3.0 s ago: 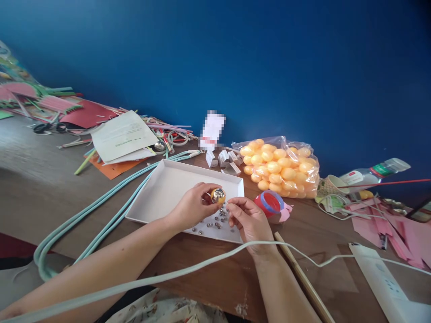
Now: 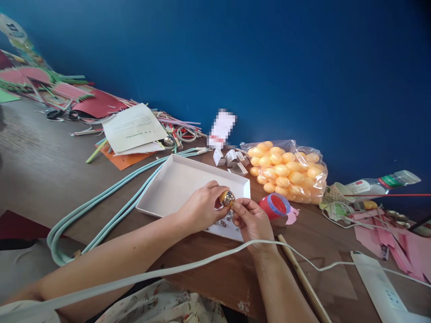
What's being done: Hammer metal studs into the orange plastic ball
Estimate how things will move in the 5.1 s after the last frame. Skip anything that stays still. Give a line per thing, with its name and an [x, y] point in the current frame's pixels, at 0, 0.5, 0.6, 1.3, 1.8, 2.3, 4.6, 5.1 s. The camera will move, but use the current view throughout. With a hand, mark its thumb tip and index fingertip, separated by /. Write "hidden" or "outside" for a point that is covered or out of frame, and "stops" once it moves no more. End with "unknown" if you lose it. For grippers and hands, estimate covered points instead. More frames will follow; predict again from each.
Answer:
orange plastic ball with metal studs: [227, 198] [227, 198] [227, 198] [227, 199] [227, 200] [228, 199] [224, 190] [224, 190]
left hand: [229, 206]/[231, 196] [228, 206]/[231, 196] [228, 205]/[231, 195] [228, 205]/[229, 197] [228, 206]/[229, 199] [231, 206]/[232, 193] [229, 197]/[225, 183] [225, 199]/[228, 185]

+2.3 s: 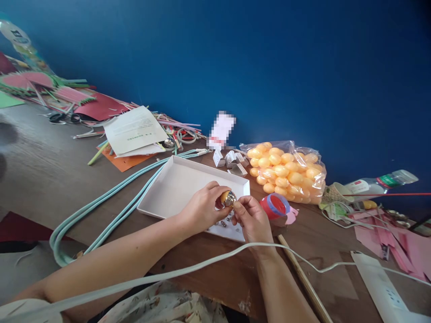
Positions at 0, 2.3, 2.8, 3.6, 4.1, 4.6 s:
orange plastic ball with metal studs: [228, 199] [224, 190] stops
wooden-handled hammer: [301, 275] hidden hidden [244, 249] stops
left hand: [231, 206]/[232, 194] [229, 198]/[224, 183] stops

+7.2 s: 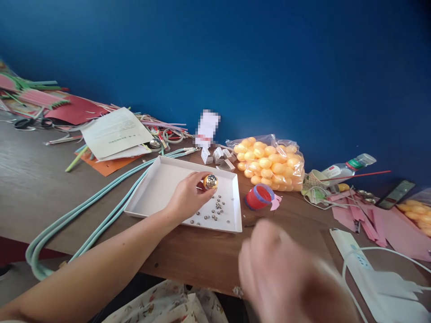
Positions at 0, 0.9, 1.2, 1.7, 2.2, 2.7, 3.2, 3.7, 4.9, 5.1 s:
orange plastic ball with metal studs: [210, 182] [209, 180] [211, 182] [213, 186] [215, 187] stops
left hand: [214, 188]/[213, 176] [213, 186]/[212, 175] [215, 188]/[213, 176] [220, 193]/[219, 182] [215, 181]/[220, 185] [217, 185]/[221, 187] [220, 187]/[222, 190] [221, 187]/[222, 186] stops
right hand: [253, 258]/[236, 251] [225, 194]/[225, 196] [229, 191]/[231, 193] [233, 193]/[233, 195] [231, 192]/[230, 192] [225, 195]/[226, 192] stops

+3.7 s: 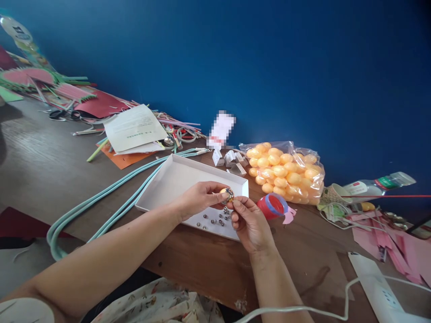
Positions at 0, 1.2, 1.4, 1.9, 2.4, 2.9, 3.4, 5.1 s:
left hand: [233, 194]/[233, 192] [233, 193]/[233, 191] [234, 194]/[233, 191] [233, 194]/[232, 191] [233, 194]/[232, 192] [234, 195]/[232, 192] [233, 197]/[232, 193] [228, 186]/[231, 189]
right hand: [235, 201]/[235, 200] [235, 200]/[236, 202] [235, 200]/[236, 202] [235, 201]/[236, 202] [235, 201]/[236, 203] [234, 201]/[236, 203] [233, 201]/[235, 204] [287, 262]/[294, 256]

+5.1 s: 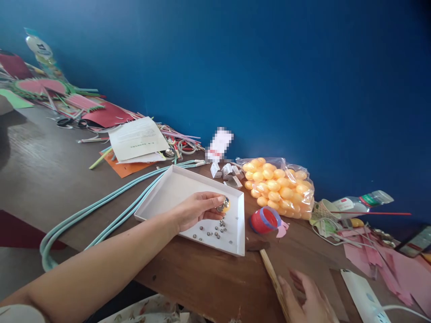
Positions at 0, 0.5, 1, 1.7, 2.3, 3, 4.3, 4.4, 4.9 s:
wooden-handled hammer: [277, 287] [269, 283] [254, 275] [234, 262] [236, 261] [232, 262] stops

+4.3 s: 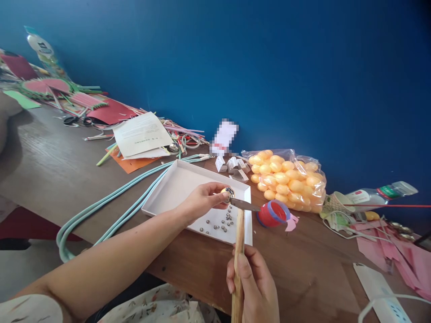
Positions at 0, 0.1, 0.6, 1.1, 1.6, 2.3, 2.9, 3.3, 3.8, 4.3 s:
wooden-handled hammer: [239, 255] [240, 256] [239, 256] [243, 255] [238, 256] [240, 255] [245, 256] [284, 276] [295, 296] [295, 296]
right hand: [243, 256]/[236, 254] [244, 256]/[237, 254] [244, 255]/[236, 253] [246, 254]/[238, 251] [241, 254]/[235, 252] [244, 252]/[237, 250] [249, 253]/[242, 250] [279, 274]/[284, 271] unknown

